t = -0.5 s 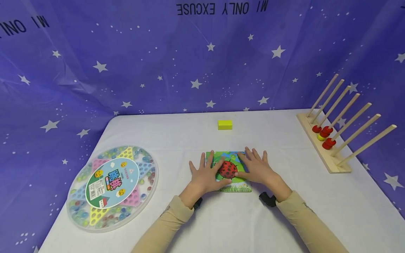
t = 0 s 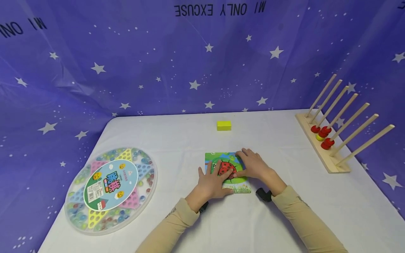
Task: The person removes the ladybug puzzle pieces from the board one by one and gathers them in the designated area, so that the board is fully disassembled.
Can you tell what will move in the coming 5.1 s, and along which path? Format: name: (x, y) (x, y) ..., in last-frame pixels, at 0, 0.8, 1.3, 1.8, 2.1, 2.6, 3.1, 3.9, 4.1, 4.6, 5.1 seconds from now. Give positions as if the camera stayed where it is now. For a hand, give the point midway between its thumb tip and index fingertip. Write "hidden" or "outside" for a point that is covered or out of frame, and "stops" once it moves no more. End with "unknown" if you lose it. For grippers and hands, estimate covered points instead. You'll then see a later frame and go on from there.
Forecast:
blue and green corner puzzle piece: (236, 157) (236, 157) (236, 157) (235, 157) (232, 158) (237, 159) (278, 152) (281, 151) (286, 153) stops
right hand: (234, 166) (236, 166) (237, 165) (237, 165) (235, 163) (237, 162) (279, 154) (282, 151) (258, 152) (231, 163) (230, 161)

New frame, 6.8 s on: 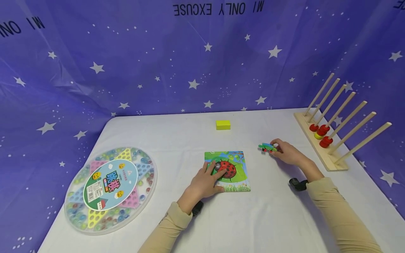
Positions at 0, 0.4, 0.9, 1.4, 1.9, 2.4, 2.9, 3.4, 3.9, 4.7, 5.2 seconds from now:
green corner puzzle piece with antenna: (211, 157) (211, 157) (211, 157) (211, 157) (212, 157) (213, 158) (224, 153) (253, 151) stops
right hand: (271, 149) (273, 151) (224, 159) (216, 161) (217, 159) (214, 157) (225, 153) (254, 150) (248, 156) (240, 172) (240, 172)

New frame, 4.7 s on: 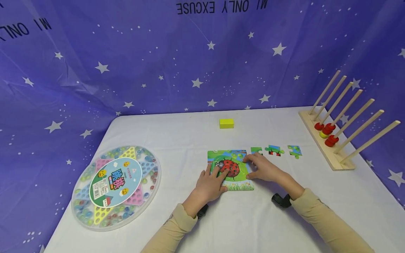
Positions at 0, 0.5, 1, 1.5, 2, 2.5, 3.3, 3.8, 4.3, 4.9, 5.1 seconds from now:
red and light green edge puzzle piece: (242, 169) (241, 168) (256, 163) (297, 164) (296, 164) (299, 166) stops
red black-spotted puzzle piece: (229, 168) (229, 168) (229, 168) (229, 168) (229, 168) (229, 168) (229, 166) (240, 168) (274, 166) stops
right hand: (244, 171) (244, 171) (257, 164) (300, 166) (288, 158) (233, 166) (228, 167) (242, 167) (277, 166) (273, 164) (252, 161)

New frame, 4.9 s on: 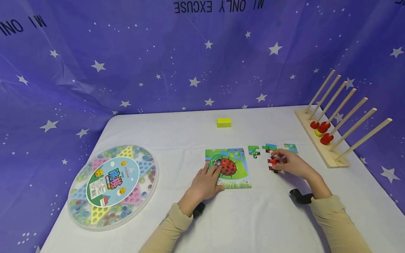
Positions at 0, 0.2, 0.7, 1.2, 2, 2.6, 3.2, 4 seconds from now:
green puzzle piece with ladybug head: (214, 164) (214, 164) (214, 164) (214, 167) (217, 165) (256, 165) (256, 166) hidden
right hand: (270, 162) (249, 160) (218, 169) (217, 170) (222, 164) (259, 165) (259, 164) (239, 179)

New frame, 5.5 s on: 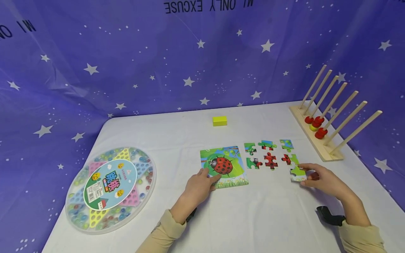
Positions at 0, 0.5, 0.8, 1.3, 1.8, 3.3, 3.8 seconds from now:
green edge puzzle piece with grass: (225, 181) (225, 181) (225, 181) (225, 181) (224, 180) (277, 181) (277, 181)
left hand: (218, 183) (217, 183) (215, 184) (214, 185) (212, 186) stops
right hand: (298, 175) (288, 169) (247, 173) (228, 181) (228, 180) (263, 176) (214, 176)

